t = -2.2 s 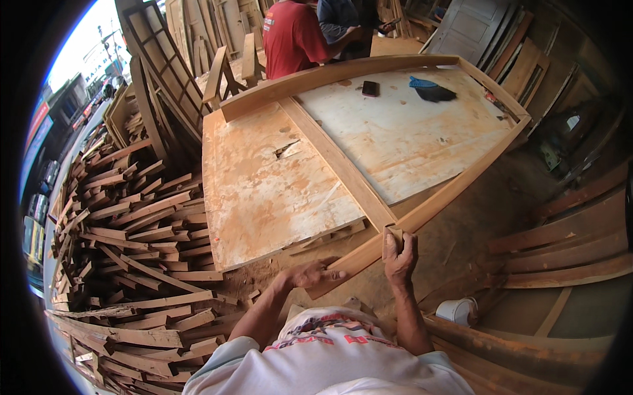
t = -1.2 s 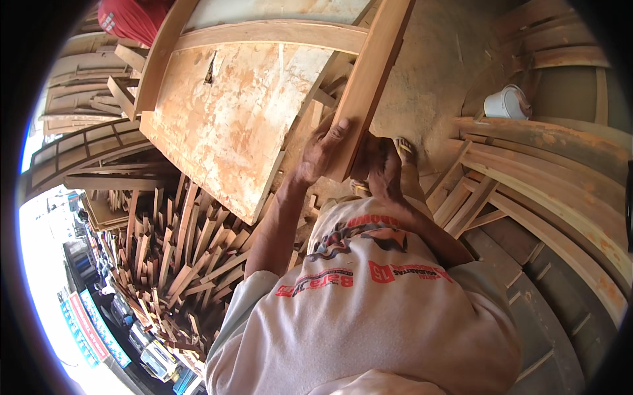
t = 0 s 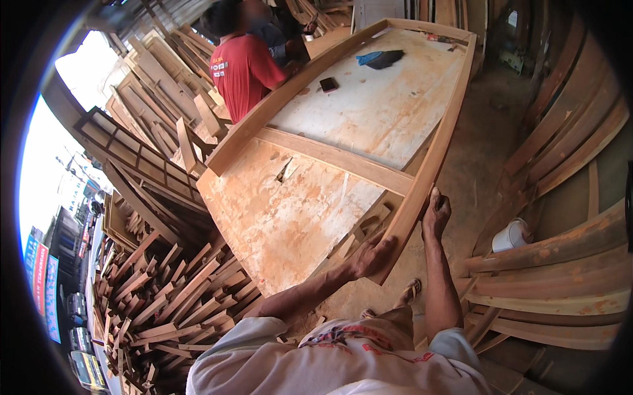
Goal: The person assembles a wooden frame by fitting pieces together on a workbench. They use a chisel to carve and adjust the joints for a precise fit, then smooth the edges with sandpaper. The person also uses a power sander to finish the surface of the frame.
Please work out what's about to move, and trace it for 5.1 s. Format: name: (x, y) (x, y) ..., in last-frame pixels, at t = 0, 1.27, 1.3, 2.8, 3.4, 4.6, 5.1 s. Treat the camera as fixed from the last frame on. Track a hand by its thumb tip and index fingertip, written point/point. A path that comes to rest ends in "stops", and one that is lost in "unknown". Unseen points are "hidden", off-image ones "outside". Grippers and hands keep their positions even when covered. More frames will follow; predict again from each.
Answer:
sandpaper block: (428, 202) (423, 210) (424, 212) (395, 262) (383, 281) (420, 224) (410, 233)
left hand: (392, 237)/(395, 234) (385, 236)/(390, 235) (387, 235)/(391, 233) (386, 231)/(390, 232) (384, 231)/(384, 229) (386, 239)/(386, 239) (384, 245)/(388, 245)
right hand: (433, 191)/(430, 202) (425, 208)/(423, 217) (428, 203)/(426, 213) (406, 249)/(401, 255) (396, 266)/(388, 273) (428, 213)/(422, 222) (421, 222)/(415, 230)

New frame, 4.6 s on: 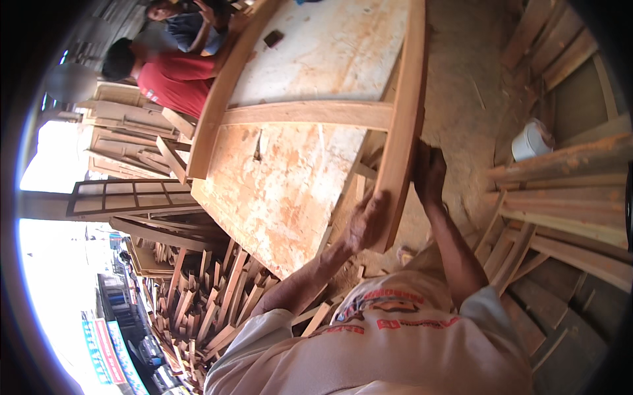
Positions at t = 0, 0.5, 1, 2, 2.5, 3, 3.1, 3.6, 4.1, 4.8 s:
sandpaper block: (416, 158) (409, 171) (400, 209) (415, 158) (422, 136) (414, 162) (394, 223) (388, 249) (398, 217) (389, 250)
right hand: (421, 144)/(420, 155) (416, 157)/(414, 165) (404, 192)/(405, 196) (420, 143)/(418, 153) (420, 117)/(421, 130) (413, 156)/(418, 160) (397, 207)/(400, 210) (394, 230)/(392, 229) (406, 199)/(402, 207) (394, 225)/(397, 225)

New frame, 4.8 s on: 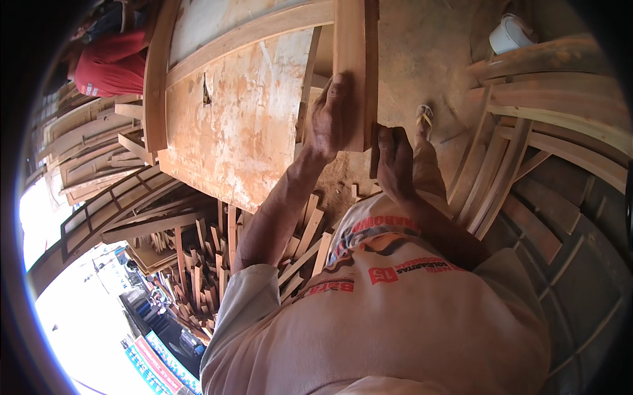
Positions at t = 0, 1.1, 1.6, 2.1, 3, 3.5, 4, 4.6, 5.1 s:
sandpaper block: (375, 151) (385, 33) (379, 66) (375, 106) (396, 42) (384, 8) (384, 9) (376, 111) (375, 91)
left hand: (330, 77)/(346, 76) (342, 79)/(352, 78) (344, 82)/(354, 83) (341, 91)/(349, 89) (342, 82)/(350, 85) (344, 80)/(353, 83) (341, 82)/(352, 84) (337, 83)/(349, 88) (335, 88)/(348, 90)
right hand: (374, 120)/(377, 120) (383, 21)/(382, 38) (382, 44)/(385, 61) (377, 69)/(379, 82) (398, 27)/(385, 34) outside/(382, 13) (382, 4)/(384, 16) (375, 78)/(377, 88) (377, 62)/(374, 72)

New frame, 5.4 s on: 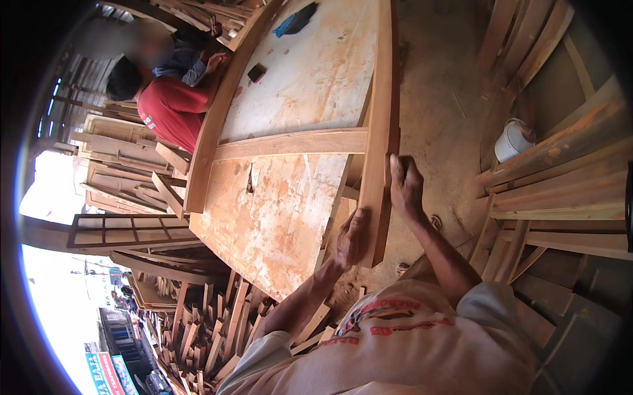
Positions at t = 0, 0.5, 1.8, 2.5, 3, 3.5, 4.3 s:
sandpaper block: (389, 173) (390, 97) (392, 180) (397, 92) (391, 89) (401, 38) outside
left hand: (357, 209)/(367, 207) (356, 213)/(368, 216) (352, 210)/(374, 210) (360, 196)/(360, 199) (372, 121)/(367, 133) (393, 68)/(387, 81) (387, 12)/(375, 27)
right hand: (394, 160)/(396, 167) (389, 81)/(397, 87) (387, 173)/(397, 174) (389, 89)/(396, 87) (386, 89)/(394, 83) (398, 35)/(402, 35) outside

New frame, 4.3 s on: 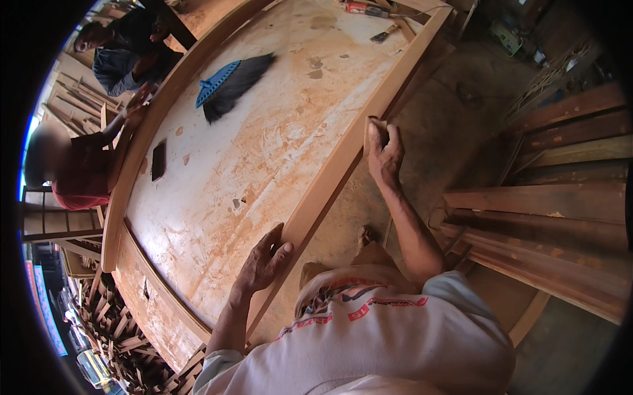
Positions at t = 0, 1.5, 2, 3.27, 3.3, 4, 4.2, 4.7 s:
sandpaper block: (375, 132) (432, 59) (447, 26) (444, 16) (447, 14) (444, 4) (445, 4) (434, 6)
left hand: (291, 246)/(279, 226) (369, 145)/(352, 148) (407, 97)/(375, 90) (409, 93)/(381, 86) (411, 93)/(381, 86) (369, 89)/(351, 91) (362, 90)/(346, 92) (414, 41)/(382, 36)
right hand: (370, 129)/(375, 128) (435, 49)/(435, 54) (452, 17)/(453, 22) (446, 7)/(443, 13) (449, 5)/(446, 11) (445, 2)/outside (445, 2)/(442, 0) (435, 6)/(431, 2)

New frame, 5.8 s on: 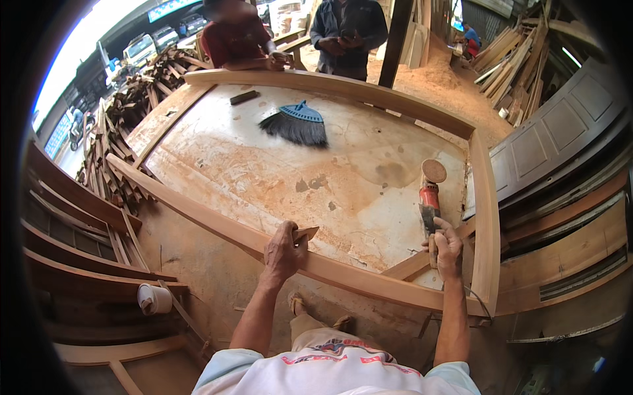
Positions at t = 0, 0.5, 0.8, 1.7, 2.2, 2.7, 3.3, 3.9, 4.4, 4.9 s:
wooden-handled putty knife: (431, 237) (481, 258) (478, 273) (507, 293) (505, 293) (512, 295) (507, 294) (508, 296) (507, 295) (502, 296)
left hand: (305, 237)/(295, 229) (306, 238)/(296, 229) (304, 237)/(294, 230) (299, 232)/(286, 221) (297, 231)/(285, 221) unknown
right hand: (439, 235)/(437, 216) (480, 267)/(480, 251) (488, 267)/(482, 264) (499, 287)/(499, 282) (497, 291)/(496, 283) (502, 293)/(500, 287) (498, 290)/(496, 283) (498, 291)/(496, 285) (497, 289)/(495, 283) (493, 294)/(491, 287)

